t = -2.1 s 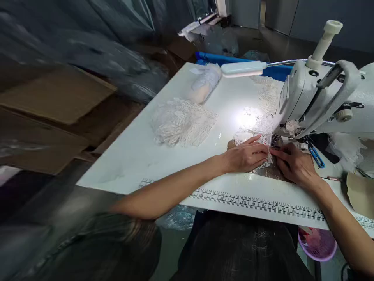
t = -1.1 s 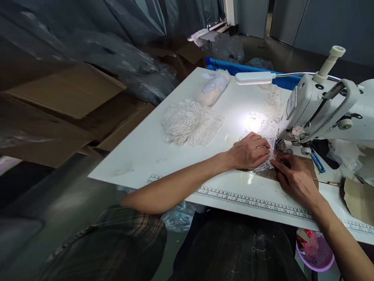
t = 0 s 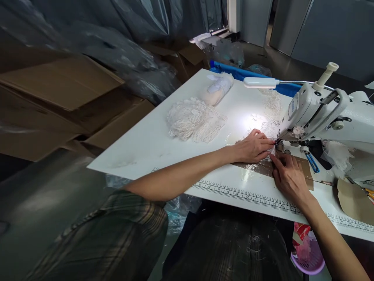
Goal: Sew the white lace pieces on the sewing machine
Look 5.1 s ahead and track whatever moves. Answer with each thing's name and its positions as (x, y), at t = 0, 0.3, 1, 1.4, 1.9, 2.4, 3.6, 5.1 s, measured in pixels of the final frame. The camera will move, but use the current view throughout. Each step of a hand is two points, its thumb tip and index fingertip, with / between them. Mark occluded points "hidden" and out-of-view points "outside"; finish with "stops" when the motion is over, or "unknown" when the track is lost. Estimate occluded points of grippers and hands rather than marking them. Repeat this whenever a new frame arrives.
white lace piece: (262, 142) (263, 140) (263, 138) (264, 135) (263, 133) (264, 131) stops
right hand: (277, 168)/(270, 155) (276, 167)/(269, 154) (277, 167)/(269, 155) (279, 165)/(270, 155) (278, 165)/(270, 155) (282, 158)/(275, 149) (288, 156)/(284, 153) (282, 159)/(274, 151)

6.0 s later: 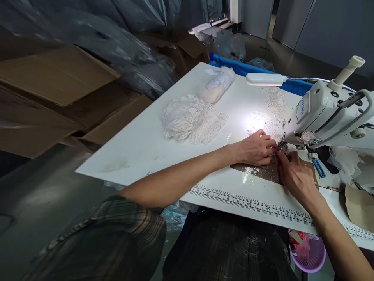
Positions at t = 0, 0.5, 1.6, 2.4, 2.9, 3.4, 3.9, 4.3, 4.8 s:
white lace piece: hidden hidden hidden hidden hidden hidden (204, 124) (233, 134) (278, 175)
left hand: (272, 157)/(269, 153) (273, 158)/(274, 149) (272, 158)/(275, 151) (273, 158)/(276, 148) (272, 138)/(281, 133) (246, 139)/(247, 129) (206, 111)/(207, 115) (240, 131)/(240, 135) (277, 169)/(280, 171)
right hand: (284, 164)/(278, 154) (294, 164)/(290, 158) (299, 149)/(295, 158) (292, 162)/(296, 158) (294, 162)/(295, 157) (290, 164)/(291, 157) (290, 163)/(290, 157) (291, 162)/(290, 156) (288, 166)/(291, 167)

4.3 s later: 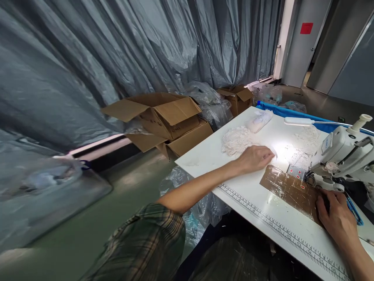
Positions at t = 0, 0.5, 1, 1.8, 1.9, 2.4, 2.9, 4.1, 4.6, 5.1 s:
white lace piece: (266, 156) (303, 203) (320, 205) (271, 205) (271, 207) (269, 199) (288, 176) stops
left hand: (272, 155)/(271, 158) (302, 196)/(306, 201) (303, 210)/(308, 210) (296, 188)/(292, 183) (291, 193)/(293, 186) (287, 185)/(288, 188) (291, 193)/(292, 187) (293, 187)/(289, 190) (291, 187)/(289, 190) (293, 191)/(289, 191)
right hand: (318, 194)/(318, 190) (313, 195)/(318, 201) (324, 190)/(325, 194) (292, 193)/(285, 194) (300, 198)/(293, 194) (290, 215)/(280, 203) (316, 188)/(304, 182) (305, 193)/(297, 181) (308, 195)/(297, 184) (310, 196)/(299, 182)

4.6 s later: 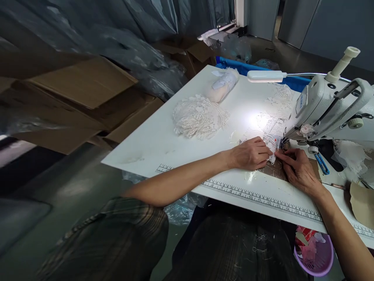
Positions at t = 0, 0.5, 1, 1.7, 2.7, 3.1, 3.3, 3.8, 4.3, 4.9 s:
white lace piece: (263, 147) (264, 146) (263, 146) (264, 147) (267, 141) (268, 137) (268, 136) (269, 133) (271, 132) (271, 129)
left hand: (268, 157)/(266, 161) (270, 161)/(266, 162) (272, 162)/(271, 151) (272, 162)/(272, 152) (275, 153)/(279, 148) (275, 152)/(280, 149) (276, 152)/(279, 147) (275, 153)/(276, 153) (277, 150)/(276, 148) (274, 153)/(272, 153)
right hand: (285, 162)/(274, 153) (286, 162)/(275, 151) (282, 168)/(271, 160) (281, 168)/(269, 159) (283, 165)/(273, 157) (283, 165)/(273, 157) (284, 164)/(274, 157) (283, 164)/(273, 157) (284, 160)/(276, 151) (294, 157)/(291, 151)

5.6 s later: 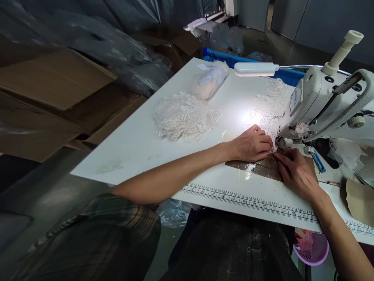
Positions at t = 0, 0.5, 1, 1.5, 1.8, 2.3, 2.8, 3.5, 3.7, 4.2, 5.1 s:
white lace piece: (265, 129) (267, 130) (267, 130) (266, 123) (264, 120) (262, 119) (263, 119) (263, 140) (265, 137) (264, 129) (266, 129)
blue thread snips: (318, 161) (318, 161) (319, 157) (300, 160) (286, 149) (279, 143) (278, 143) (315, 152) (316, 153) (317, 158) (317, 158)
left hand: (271, 151)/(269, 152) (272, 149)/(270, 153) (272, 150)/(272, 153) (275, 145)/(275, 138) (274, 144)/(275, 133) (273, 143)/(276, 130) (272, 145)/(276, 127) (271, 134)/(271, 137) (273, 137)/(275, 139) (263, 152)/(267, 149) (271, 148)/(268, 152)
right hand: (279, 163)/(270, 153) (281, 163)/(273, 156) (311, 152)/(310, 148) (297, 162)/(299, 162) (284, 149)/(286, 157) (275, 144)/(282, 147) (273, 143)/(281, 145) (308, 155)/(308, 151) (302, 156)/(299, 151) (284, 160)/(277, 154) (291, 150)/(282, 146)

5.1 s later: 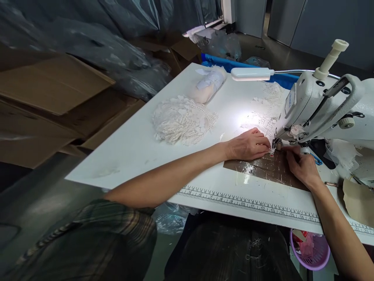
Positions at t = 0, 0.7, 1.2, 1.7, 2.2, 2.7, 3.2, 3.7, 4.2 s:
white lace piece: (263, 131) (263, 130) (263, 131) (262, 128) (263, 127) (263, 126) (262, 125) (262, 125) (263, 116)
left hand: (268, 150)/(266, 153) (269, 150)/(265, 153) (269, 150)/(266, 153) (266, 154)/(266, 154) (265, 154)/(265, 153) (265, 156)/(268, 150) (266, 156)/(270, 147) (267, 154)/(272, 145) (267, 131)/(273, 126)
right hand: (288, 151)/(280, 147) (289, 154)/(279, 147) (283, 158)/(274, 150) (279, 161)/(270, 152) (278, 162)/(271, 149) (278, 161)/(272, 150) (291, 144)/(285, 155) (294, 153)/(295, 150) (293, 162)/(293, 158)

